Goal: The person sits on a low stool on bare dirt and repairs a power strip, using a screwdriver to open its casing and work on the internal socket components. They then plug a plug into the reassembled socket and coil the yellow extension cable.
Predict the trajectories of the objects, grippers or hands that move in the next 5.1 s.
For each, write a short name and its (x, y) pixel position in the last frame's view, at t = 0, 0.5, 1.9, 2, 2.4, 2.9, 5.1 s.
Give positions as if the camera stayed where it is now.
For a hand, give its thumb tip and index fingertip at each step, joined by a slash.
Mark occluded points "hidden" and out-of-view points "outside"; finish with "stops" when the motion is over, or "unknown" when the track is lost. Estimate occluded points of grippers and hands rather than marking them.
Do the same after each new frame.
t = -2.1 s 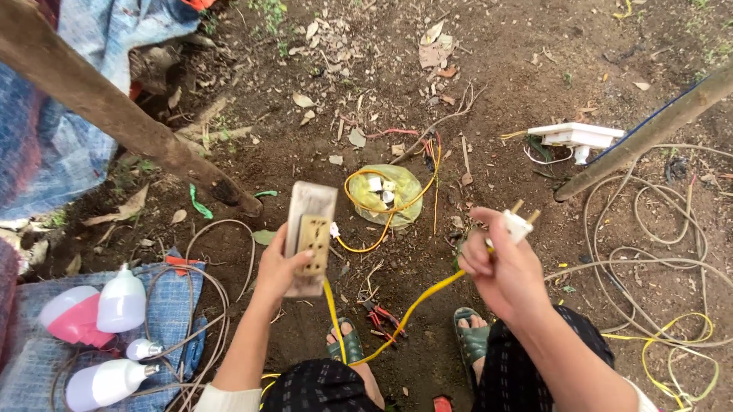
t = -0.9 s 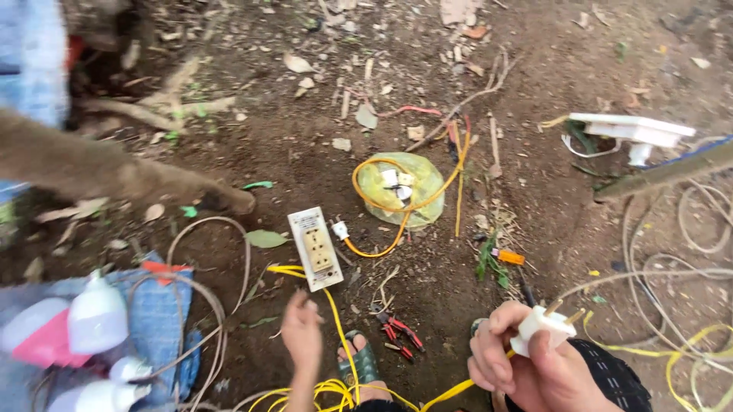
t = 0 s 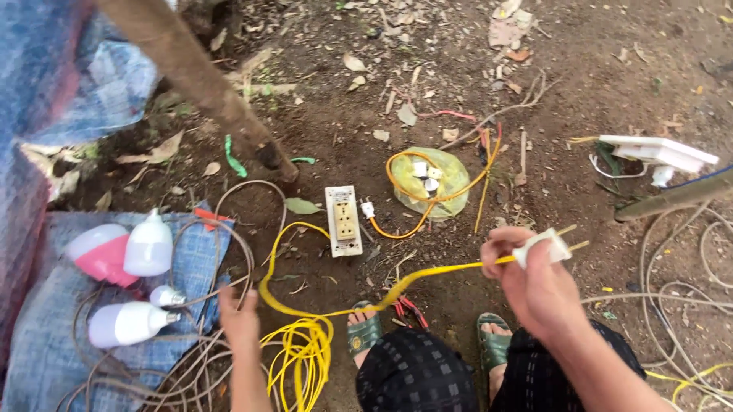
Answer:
yellow extension cable: (304, 349) (322, 367) (309, 313) (310, 311) (319, 310) (355, 300) (371, 270)
white two-pin plug: (543, 248) hidden (427, 223) (415, 231) (381, 280) (367, 265) hidden
left hand: (253, 294)/(229, 287) (347, 358)/(346, 340) (299, 320)/(288, 286) (294, 317)/(287, 284) (290, 312)/(302, 291) (334, 299)/(344, 276) (208, 398)/(192, 379)

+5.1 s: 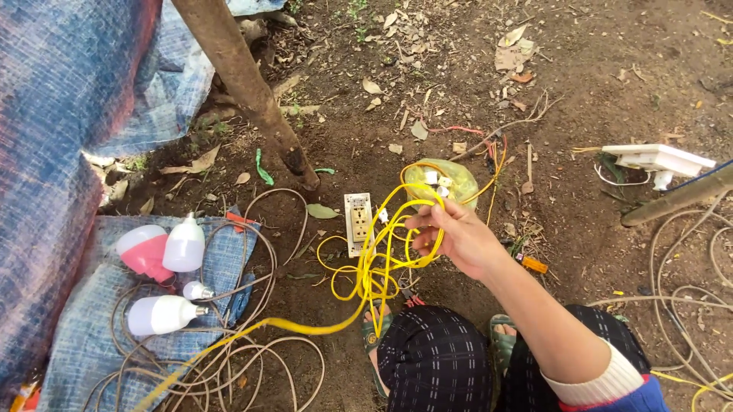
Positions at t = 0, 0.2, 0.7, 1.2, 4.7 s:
yellow extension cable: (384, 252) (383, 251) (393, 244) (347, 262) (292, 329)
left hand: (235, 368)/(221, 350) (300, 326)/(286, 305) (355, 270)/(359, 265) (322, 247)/(331, 238) outside/(149, 398)
right hand: (433, 205)/(420, 213) (423, 219)/(410, 226) (442, 201)/(424, 208) (387, 268)/(373, 236) (298, 316)/(282, 325)

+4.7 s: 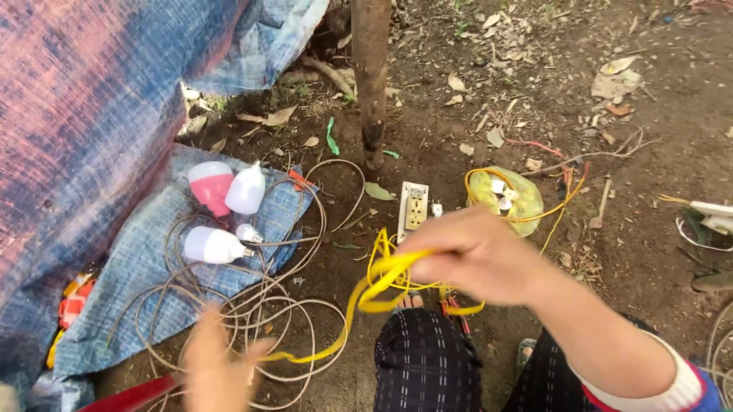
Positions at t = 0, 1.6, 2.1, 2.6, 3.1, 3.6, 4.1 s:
white power strip with beige sockets: (413, 212) (413, 212) (417, 205) (434, 174) (402, 197) (418, 186) (452, 177)
yellow extension cable: (384, 275) (368, 219) stops
left hand: (271, 345)/(214, 305) (324, 289)/(311, 270) (424, 224)/(398, 215) (432, 197)/(410, 188) (405, 212)/(383, 209) (420, 204)/(400, 200) (340, 238)/(333, 236)

